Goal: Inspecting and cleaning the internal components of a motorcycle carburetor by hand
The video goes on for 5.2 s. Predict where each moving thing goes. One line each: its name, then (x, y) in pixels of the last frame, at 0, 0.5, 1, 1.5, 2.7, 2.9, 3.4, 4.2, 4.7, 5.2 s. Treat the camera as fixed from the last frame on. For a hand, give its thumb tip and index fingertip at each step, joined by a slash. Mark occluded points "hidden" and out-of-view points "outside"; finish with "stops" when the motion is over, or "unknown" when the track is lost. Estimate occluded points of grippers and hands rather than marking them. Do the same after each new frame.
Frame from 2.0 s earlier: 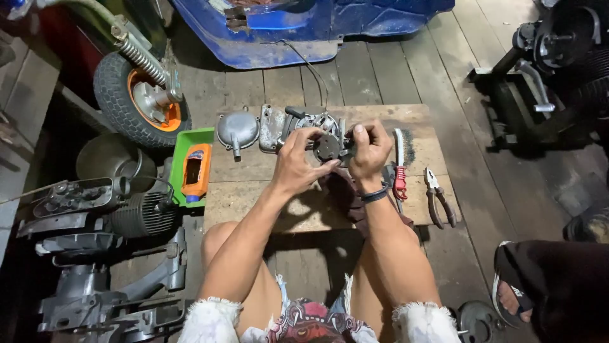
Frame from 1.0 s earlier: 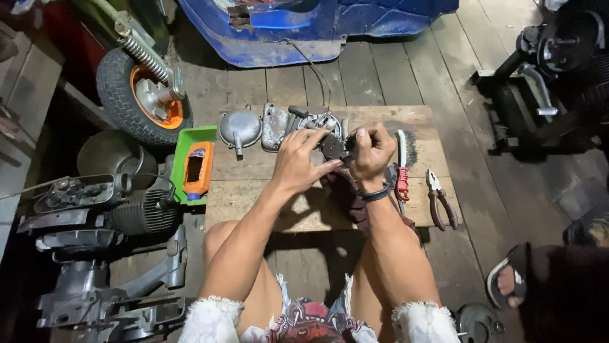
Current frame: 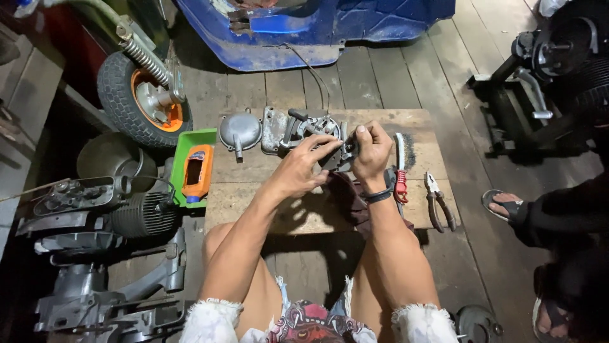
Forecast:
metal carburetor with round cap: (338, 154) (337, 155) (335, 153) (343, 156) (334, 139) (333, 135) (331, 137) stops
left hand: (326, 173)/(342, 143) (335, 172)/(333, 138) (340, 167)/(325, 139) (344, 176)/(341, 138) (338, 156)/(329, 126) (339, 149)/(322, 123) (334, 155)/(323, 127) (331, 161)/(331, 122) (344, 158)/(327, 122) (338, 159)/(326, 127)
right hand: (359, 126)/(354, 142) (365, 126)/(354, 138) (360, 132)/(354, 142) (378, 127)/(364, 138) (365, 118)/(354, 129) (361, 119)/(351, 129) (357, 119)/(349, 128) (363, 116)/(353, 126) (378, 114)/(364, 125) (371, 111)/(358, 123)

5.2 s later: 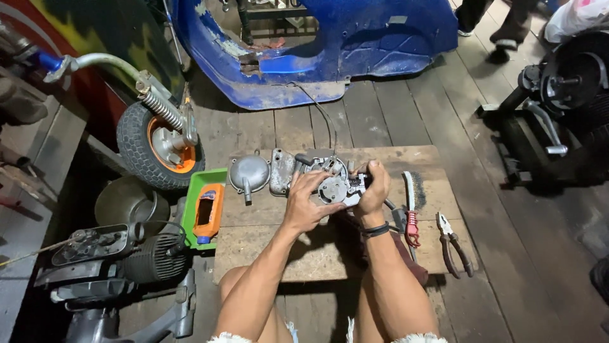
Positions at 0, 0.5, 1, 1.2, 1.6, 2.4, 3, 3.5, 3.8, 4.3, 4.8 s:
left hand: (344, 208)/(331, 178) (350, 221)/(343, 186) (346, 225)/(343, 188) (345, 216)/(336, 183) (344, 208)/(331, 177) (342, 211)/(332, 179) (338, 211)/(331, 179) (333, 208)/(328, 176) (339, 215)/(335, 182) (338, 211)/(335, 173) (338, 207)/(327, 171)
right hand: (375, 160)/(363, 171) (368, 156)/(355, 170) (366, 155)/(355, 170) (371, 156)/(359, 168) (376, 159)/(362, 168) (370, 156)/(357, 168) (366, 155)/(354, 166) (364, 157)/(354, 166) (361, 155)/(351, 166) (367, 154)/(356, 163) (368, 159)/(360, 167)

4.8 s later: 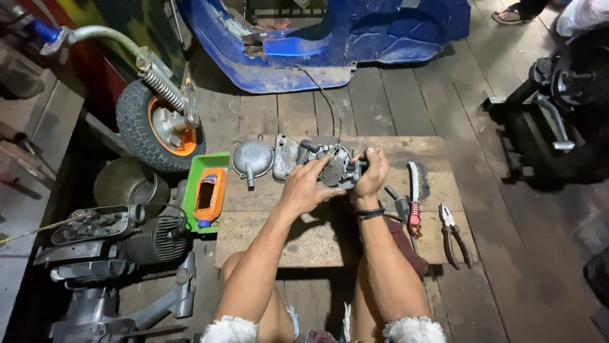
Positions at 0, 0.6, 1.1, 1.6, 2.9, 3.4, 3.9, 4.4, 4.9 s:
metal carburetor with round cap: (338, 172) (342, 175) (343, 177) (338, 174) (335, 171) (325, 173) (329, 175) (331, 174) (340, 169)
left hand: (341, 194)/(331, 158) (343, 190)/(332, 162) (341, 191)/(334, 163) (346, 185)/(323, 165) (343, 180)/(322, 159) (341, 181)/(317, 158) (342, 183)/(320, 163) (342, 183)/(321, 161) (340, 187)/(331, 152)
right hand: (373, 147)/(365, 156) (372, 145)/(366, 154) (370, 143)/(363, 153) (367, 145)/(359, 155) (363, 142)/(356, 151) (339, 152)/(340, 153) (351, 149)/(346, 157) (359, 148)/(350, 160) (375, 144)/(363, 157)

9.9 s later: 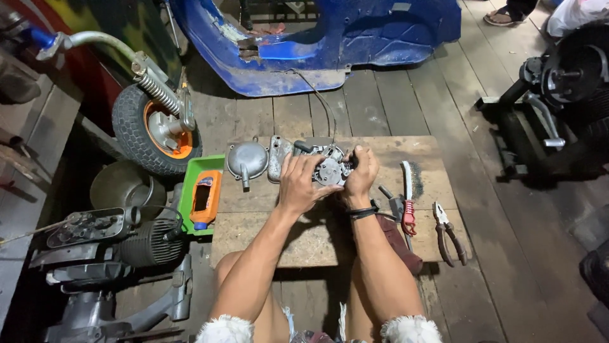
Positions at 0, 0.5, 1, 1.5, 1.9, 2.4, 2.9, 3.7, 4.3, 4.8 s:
right hand: (361, 144)/(353, 156) (365, 145)/(358, 153) (367, 145)/(360, 152) (366, 145)/(359, 152) (362, 147)/(356, 154) (352, 143)/(348, 150) (351, 142)/(345, 152) (359, 140)/(357, 143) stops

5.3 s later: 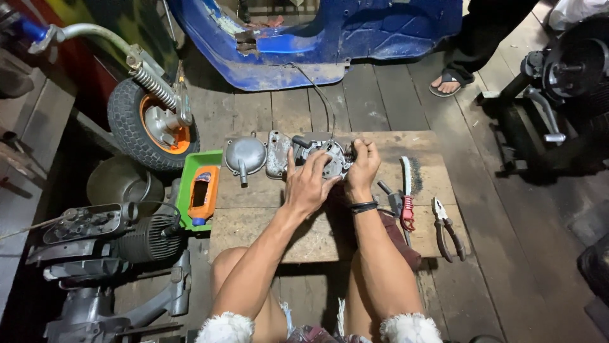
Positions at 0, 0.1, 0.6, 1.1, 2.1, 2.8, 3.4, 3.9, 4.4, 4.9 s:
left hand: (339, 175)/(328, 156) (339, 176)/(328, 156) (337, 184)/(329, 162) (340, 182)/(325, 160) (333, 177)/(325, 153) (331, 185)/(334, 160) (340, 186)/(330, 149) (337, 183)/(326, 151) (339, 182)/(329, 153) (332, 172)/(317, 148)
right hand: (360, 139)/(356, 145) (360, 140)/(356, 145) (349, 140)/(346, 144) (344, 140)/(344, 151) (342, 141)/(340, 150) (346, 142)/(344, 150) (366, 139)/(362, 149) (361, 140)/(357, 149) (358, 139)/(355, 148) (342, 142)/(342, 145)

